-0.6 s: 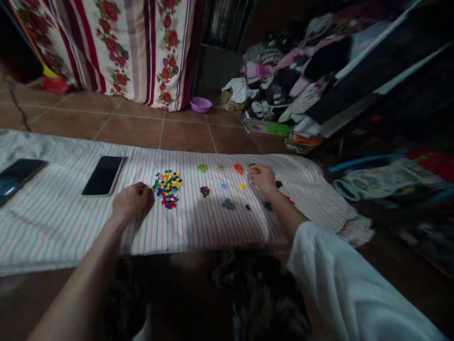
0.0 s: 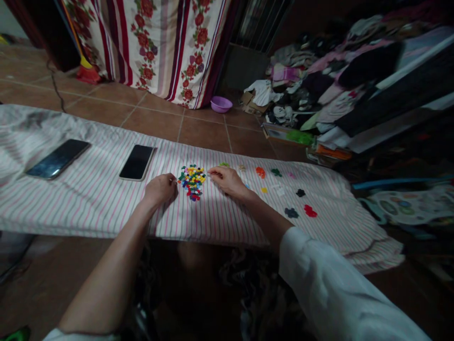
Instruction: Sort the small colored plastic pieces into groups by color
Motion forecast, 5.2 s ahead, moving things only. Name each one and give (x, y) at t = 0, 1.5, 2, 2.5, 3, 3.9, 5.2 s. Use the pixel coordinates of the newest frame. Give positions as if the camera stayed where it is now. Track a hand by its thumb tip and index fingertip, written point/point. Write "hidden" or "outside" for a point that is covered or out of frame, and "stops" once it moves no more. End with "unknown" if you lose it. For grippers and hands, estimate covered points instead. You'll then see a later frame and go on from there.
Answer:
small yellow plastic piece: (208, 173) (267, 193) (264, 192) (265, 190) hidden hidden hidden
small yellow plastic piece: hidden hidden hidden hidden hidden (205, 179) (267, 192)
right hand: (213, 176)/(207, 175) (272, 198)/(267, 195) (264, 196)/(264, 187) (264, 194)/(261, 188) (248, 182)/(243, 179) (207, 182)/(204, 182) (270, 197)/(266, 193)

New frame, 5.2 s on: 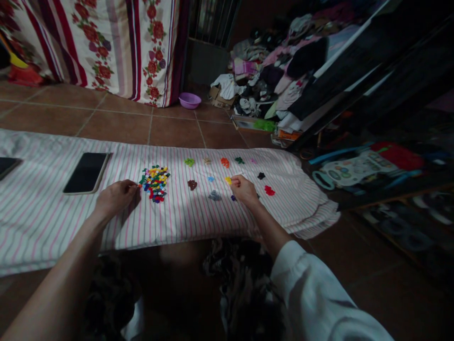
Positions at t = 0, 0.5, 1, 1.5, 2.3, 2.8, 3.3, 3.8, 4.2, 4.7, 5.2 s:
small yellow plastic piece: hidden hidden hidden (166, 180) (175, 181) (226, 179) (231, 182) (229, 181) (229, 181) hidden hidden
right hand: (234, 185)/(231, 181) (232, 185)/(229, 178) (211, 183)/(206, 181) (172, 185)/(164, 184) (177, 184)/(173, 183) (226, 181)/(222, 178) (234, 186)/(230, 182) (227, 184)/(226, 177) (228, 184)/(227, 176) (219, 178)/(216, 172) (173, 180)/(166, 178)

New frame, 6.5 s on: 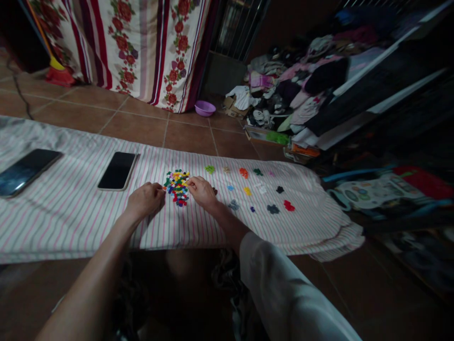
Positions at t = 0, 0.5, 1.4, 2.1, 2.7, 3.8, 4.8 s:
small yellow plastic piece: (186, 183) (188, 184) (249, 191) (249, 192) (248, 191) (247, 191) hidden
right hand: (189, 186)/(187, 187) (189, 187)/(186, 186) (253, 192)/(250, 187) (252, 196)/(249, 189) (249, 193)/(247, 188) (246, 193)/(244, 188) (242, 190)/(240, 186)

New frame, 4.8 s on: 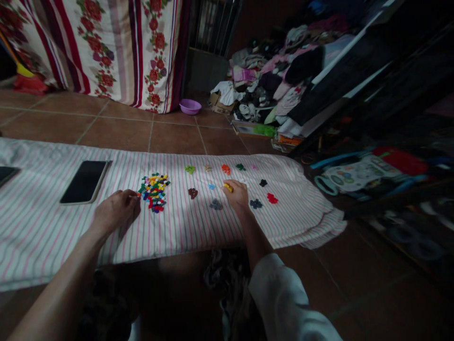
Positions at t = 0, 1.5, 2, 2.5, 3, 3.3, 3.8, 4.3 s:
small black plastic piece: hidden (247, 191) (265, 185) (261, 182) (263, 182) stops
right hand: (224, 187)/(222, 183) (241, 186)/(238, 182) (268, 187)/(263, 182) (260, 184)/(256, 183) (263, 182)/(258, 184) (269, 185)/(266, 181) stops

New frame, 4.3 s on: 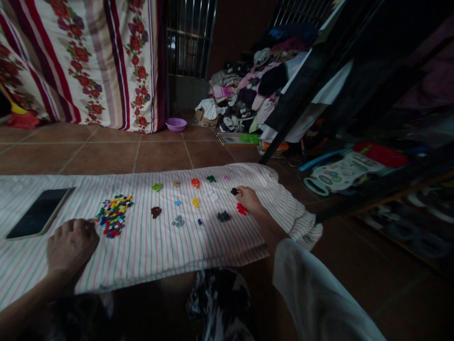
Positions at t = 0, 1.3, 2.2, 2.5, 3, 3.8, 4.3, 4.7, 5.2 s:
right hand: (238, 196)/(234, 191) (233, 194)/(234, 187) (227, 187)/(226, 185) (203, 195)/(200, 196) (211, 194)/(207, 196) (210, 200)/(208, 193) (205, 199)/(200, 196) (195, 204)/(190, 201) (198, 205)/(194, 199)

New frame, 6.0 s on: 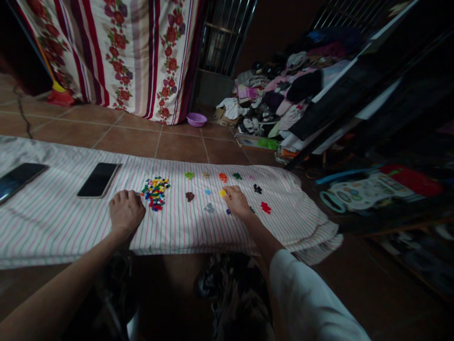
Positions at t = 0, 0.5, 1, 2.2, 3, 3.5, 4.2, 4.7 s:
left hand: (138, 197)/(133, 198) (136, 199)/(134, 198) (135, 203)/(135, 198) (132, 208)/(133, 201) (131, 209)/(133, 201) (131, 209)/(133, 202) (132, 225)/(122, 212) (134, 225)/(119, 208)
right hand: (226, 197)/(221, 191) (214, 197)/(209, 192) (207, 195)/(202, 190) (207, 210)/(203, 203) (200, 214)/(194, 215) (223, 209)/(217, 205) (226, 217)/(221, 214) (213, 208)/(206, 205)

